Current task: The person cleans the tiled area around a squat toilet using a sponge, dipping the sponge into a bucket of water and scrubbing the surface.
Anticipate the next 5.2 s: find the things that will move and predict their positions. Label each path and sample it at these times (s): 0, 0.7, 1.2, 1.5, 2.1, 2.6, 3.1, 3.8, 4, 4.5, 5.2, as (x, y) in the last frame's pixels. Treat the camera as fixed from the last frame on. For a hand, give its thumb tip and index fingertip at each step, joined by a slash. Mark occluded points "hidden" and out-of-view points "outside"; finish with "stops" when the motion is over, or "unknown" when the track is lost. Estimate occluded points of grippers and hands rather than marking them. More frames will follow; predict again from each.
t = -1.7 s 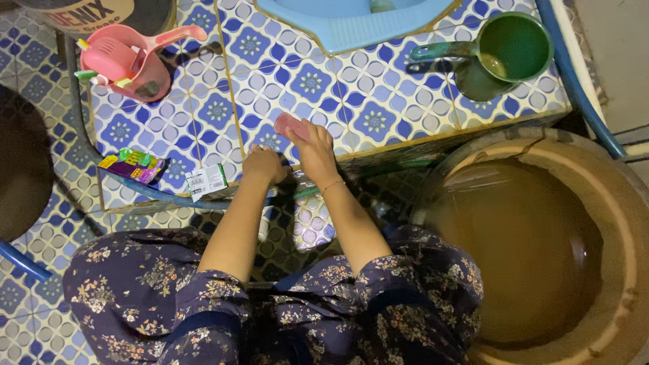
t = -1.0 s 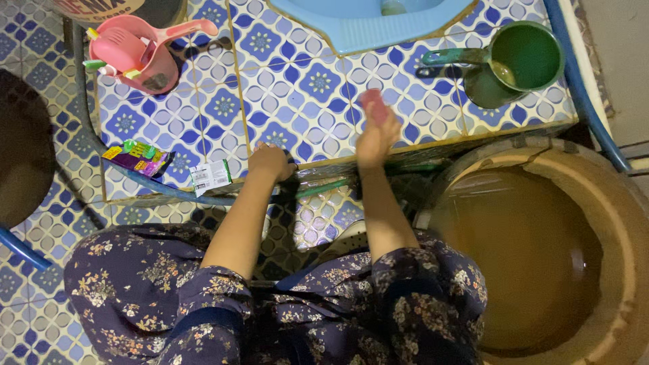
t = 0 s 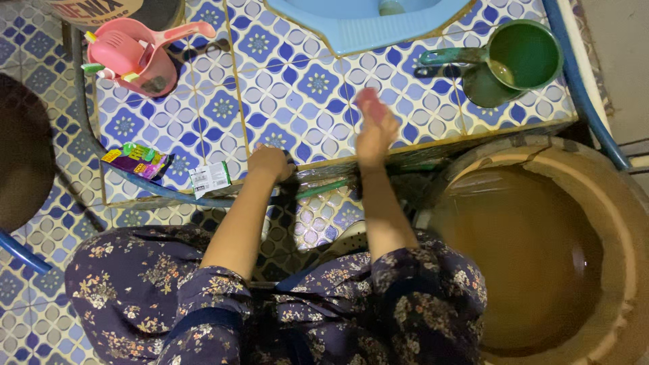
pink scrub brush: (373, 108) (388, 106) (313, 121) (332, 113) (309, 121) (396, 106) (318, 120) (384, 108) (336, 112) (356, 107) (289, 123)
right hand: (369, 129)/(364, 103) (386, 112)/(380, 95) (318, 135)/(302, 121) (329, 119)/(321, 110) (317, 133)/(304, 116) (381, 111)/(381, 94) (325, 138)/(311, 117) (378, 128)/(379, 101) (341, 132)/(327, 110) (352, 103)/(343, 101) (299, 142)/(278, 123)

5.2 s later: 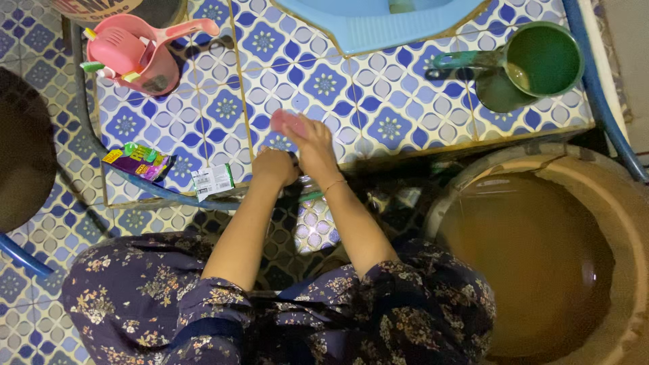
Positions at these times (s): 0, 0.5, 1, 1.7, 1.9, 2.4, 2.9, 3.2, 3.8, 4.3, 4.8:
pink scrub brush: (293, 126) (421, 95) (316, 97) (408, 111) (412, 118) (323, 130) (399, 119) (326, 135) (446, 123) (326, 130) (424, 112)
left hand: (299, 170)/(282, 156) (298, 165)/(287, 166) (298, 167)/(289, 167) (300, 177)/(286, 159) (301, 177)/(278, 153) stops
right hand: (303, 146)/(282, 126) (414, 102)/(412, 78) (312, 100)/(304, 93) (402, 125)/(403, 99) (400, 140)/(408, 107) (331, 150)/(311, 131) (390, 133)/(391, 111) (339, 152)/(321, 133) (431, 140)/(445, 117) (340, 149)/(317, 132) (413, 123)/(413, 101)

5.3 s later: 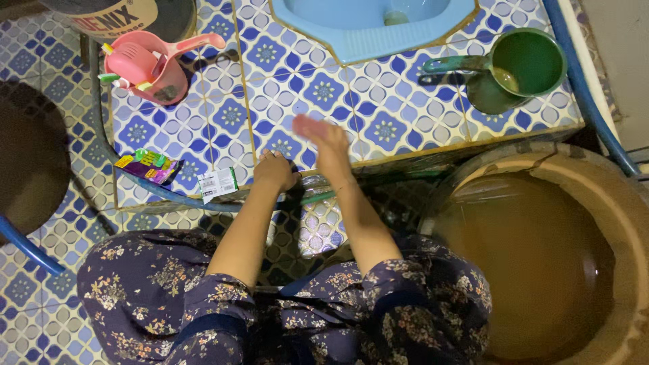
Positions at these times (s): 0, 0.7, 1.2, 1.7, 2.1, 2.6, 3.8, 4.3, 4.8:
pink scrub brush: (314, 130) (411, 111) (309, 133) (395, 115) (309, 138) (302, 138) (330, 114) (301, 82) (313, 73)
left hand: (299, 177)/(274, 151) (299, 176)/(275, 151) (300, 176)/(274, 153) (300, 176)/(274, 151) (297, 178)/(276, 150) (325, 145)/(301, 126) (336, 127)/(337, 114) (310, 85)/(309, 73) (319, 77)/(324, 71)
right hand: (323, 139)/(305, 126) (398, 131)/(405, 106) (314, 152)/(302, 131) (386, 129)/(391, 108) (297, 160)/(301, 132) (380, 129)/(380, 117) (379, 126)/(378, 109) (375, 124)/(379, 106) (379, 124)/(379, 104)

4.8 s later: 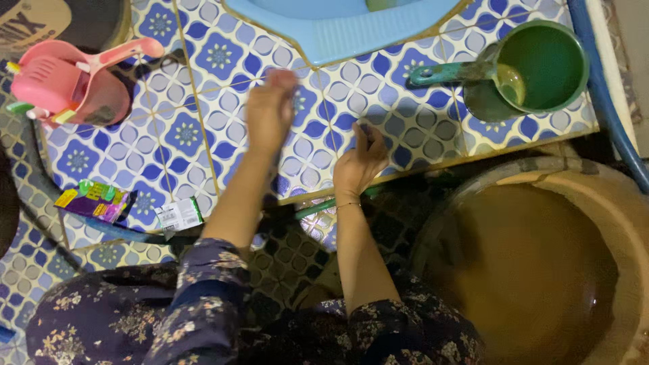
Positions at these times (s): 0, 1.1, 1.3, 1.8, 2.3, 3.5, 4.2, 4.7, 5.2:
pink scrub brush: (278, 93) (310, 142) (252, 155) (272, 164) (299, 149) (390, 131) (304, 150) (373, 136) (299, 159)
left hand: (285, 96)/(290, 90) (318, 159)/(324, 139) (263, 168)/(267, 146) (268, 164)/(258, 148) (268, 182)/(255, 166) (267, 189)/(258, 167) stops
right hand: (359, 146)/(357, 124) (361, 150)/(358, 130) (360, 148)/(356, 133) (279, 160)/(276, 138) (297, 162)/(280, 141) (375, 149)/(364, 124) (308, 170)/(279, 153) (363, 154)/(358, 119) (298, 170)/(279, 154)

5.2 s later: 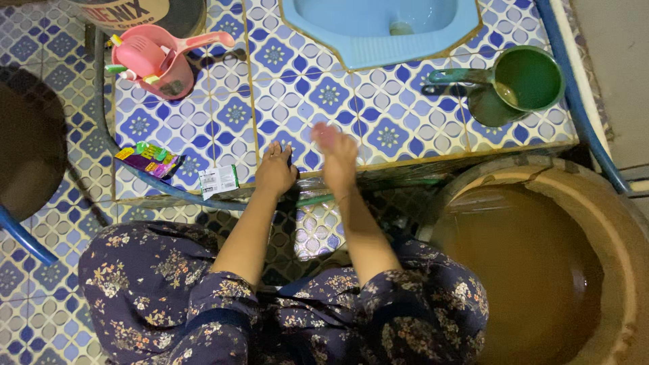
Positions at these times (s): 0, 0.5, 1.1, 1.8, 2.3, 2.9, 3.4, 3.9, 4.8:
pink scrub brush: (330, 141) (405, 131) (377, 129) (308, 136) (411, 121) (317, 141) (392, 134) (331, 149) (283, 101)
left hand: (293, 167)/(287, 146) (292, 168)/(289, 147) (294, 168)/(289, 146) (294, 169)/(288, 147) (295, 170)/(289, 147) (294, 171)/(289, 147) (294, 170)/(290, 147) (312, 158)/(302, 138) (296, 111)/(298, 89)
right hand: (329, 149)/(315, 132) (393, 143)/(400, 115) (372, 130)/(372, 111) (315, 155)/(293, 134) (398, 136)/(404, 107) (320, 153)/(302, 135) (380, 144)/(386, 119) (353, 138)/(360, 124) (385, 130)/(391, 120)

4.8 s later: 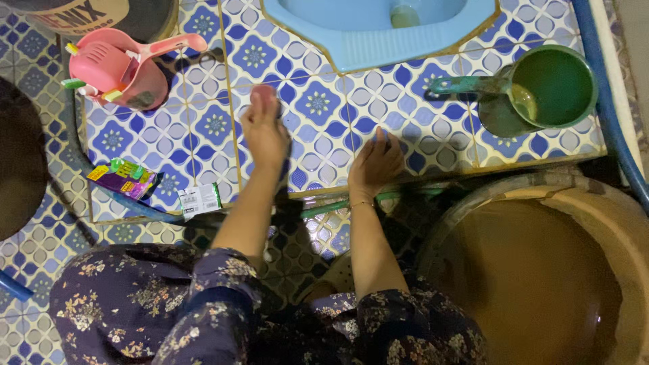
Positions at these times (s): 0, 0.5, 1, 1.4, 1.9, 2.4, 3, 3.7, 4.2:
pink scrub brush: (264, 109) (319, 111) (302, 76) (352, 107) (247, 142) (286, 175) (329, 187) (287, 166) (262, 144)
left hand: (277, 121)/(277, 98) (320, 128)/(335, 110) (309, 79)/(314, 58) (347, 130)/(369, 110) (259, 152)/(256, 128) (281, 196)/(298, 178) (324, 212)/(341, 195) (297, 178)/(298, 159) (269, 163)/(279, 142)
right hand: (372, 141)/(379, 130) (371, 142)/(379, 131) (372, 139)/(381, 126) (374, 148)/(386, 128) (370, 154)/(381, 132) (365, 150)/(374, 132) (369, 151)/(373, 135) (368, 153)/(368, 137) (368, 156)/(367, 139)

